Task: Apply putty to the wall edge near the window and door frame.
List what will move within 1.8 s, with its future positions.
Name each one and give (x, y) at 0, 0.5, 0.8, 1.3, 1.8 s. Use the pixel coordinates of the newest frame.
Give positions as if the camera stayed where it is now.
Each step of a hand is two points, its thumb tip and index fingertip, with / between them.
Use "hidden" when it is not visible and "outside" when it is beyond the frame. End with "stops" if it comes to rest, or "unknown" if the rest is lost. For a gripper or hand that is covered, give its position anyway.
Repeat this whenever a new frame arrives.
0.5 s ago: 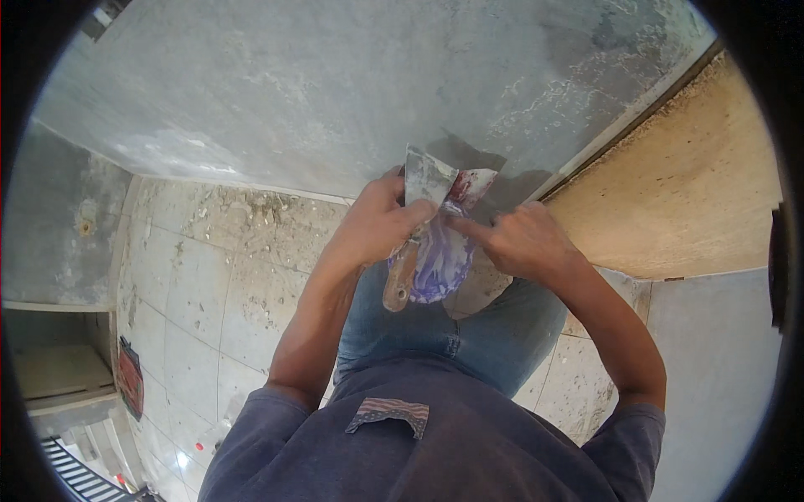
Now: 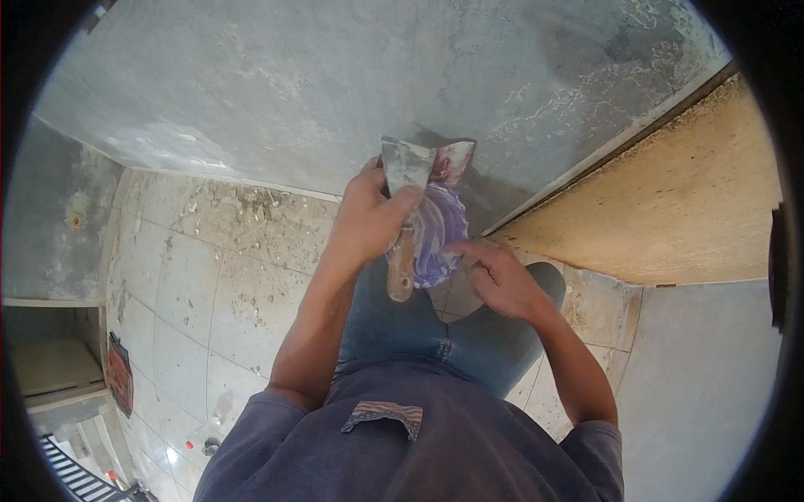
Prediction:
purple putty tub with putty knives: (423, 220) (387, 212) stops
left hand: (414, 190)/(413, 174) (361, 187)/(368, 174) (370, 185)/(376, 177) (369, 186)/(374, 180) (368, 187)/(373, 183)
right hand: (482, 270)/(451, 248) (685, 214)/(652, 139) (698, 113)/(720, 76) (663, 69)/(684, 40) (603, 111)/(635, 71)

